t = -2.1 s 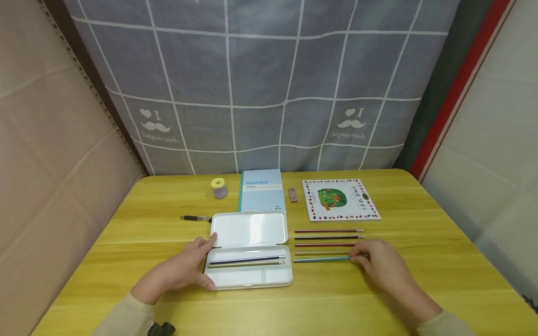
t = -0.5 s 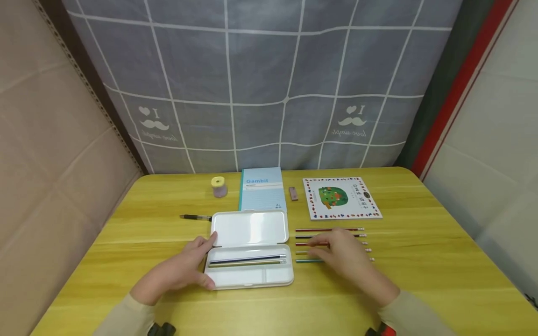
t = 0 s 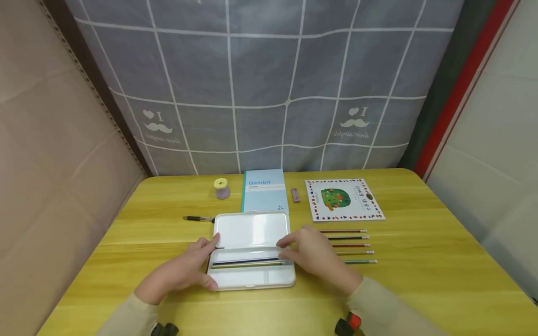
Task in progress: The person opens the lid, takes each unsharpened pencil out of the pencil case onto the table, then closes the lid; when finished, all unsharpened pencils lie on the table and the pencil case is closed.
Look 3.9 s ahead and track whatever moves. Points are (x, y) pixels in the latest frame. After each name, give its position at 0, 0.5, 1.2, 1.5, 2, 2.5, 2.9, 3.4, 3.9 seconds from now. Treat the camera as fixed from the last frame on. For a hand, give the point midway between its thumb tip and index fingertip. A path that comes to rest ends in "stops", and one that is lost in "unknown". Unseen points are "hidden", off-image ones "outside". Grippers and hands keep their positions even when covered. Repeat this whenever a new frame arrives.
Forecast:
dark blue pencil: (250, 261) (250, 261) (250, 261) (251, 262) (269, 254) (310, 253) (336, 266) (337, 270) (336, 271)
right hand: (278, 254) (275, 261) (273, 263) (275, 262) (296, 253) (339, 254) (364, 271) (364, 275) (363, 276)

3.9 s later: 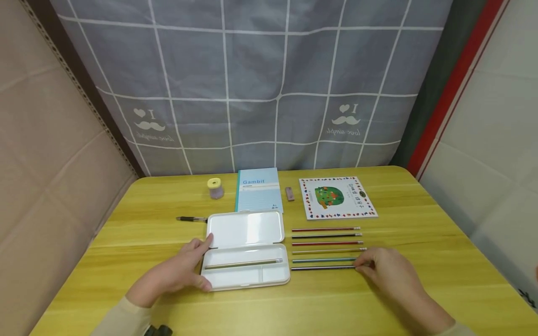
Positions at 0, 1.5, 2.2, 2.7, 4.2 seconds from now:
golden yellow pencil: (243, 264) (243, 264) (243, 264) (244, 264) (269, 257)
right hand: (357, 273) (291, 255) (269, 260) (266, 263) (295, 256)

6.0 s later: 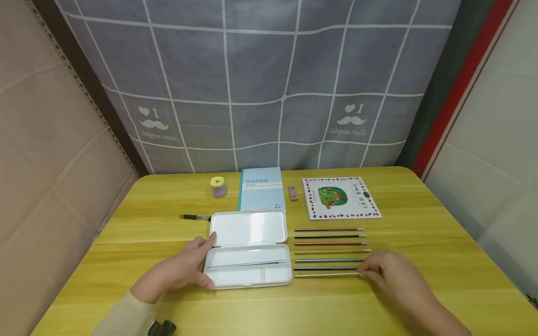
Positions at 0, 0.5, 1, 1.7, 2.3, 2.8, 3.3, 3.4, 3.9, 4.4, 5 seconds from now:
teal pencil: (246, 264) (246, 264) (246, 264) (246, 264) (246, 264) (247, 264) (245, 258) (248, 257) (284, 254) (315, 260) (333, 279)
right hand: (361, 278) (360, 281) (359, 280) (310, 262) (272, 259) (266, 263) (271, 257) (274, 257) (311, 253) (343, 263) (359, 283)

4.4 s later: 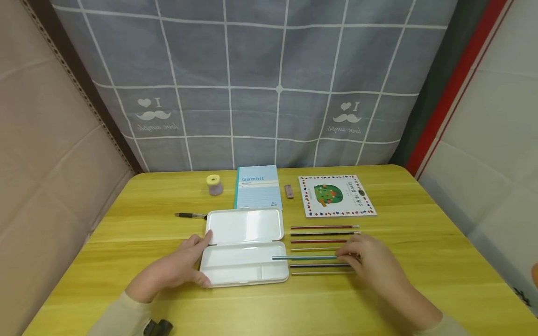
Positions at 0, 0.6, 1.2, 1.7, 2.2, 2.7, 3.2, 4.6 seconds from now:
white pencil case: (245, 246) (245, 246) (245, 246) (245, 246) (245, 246) (245, 247) (244, 246) (245, 261)
teal pencil: (311, 258) (329, 276) (331, 284) stops
right hand: (339, 261) (354, 280) (356, 289) (356, 289) (330, 261) (287, 235) (274, 224) (290, 290)

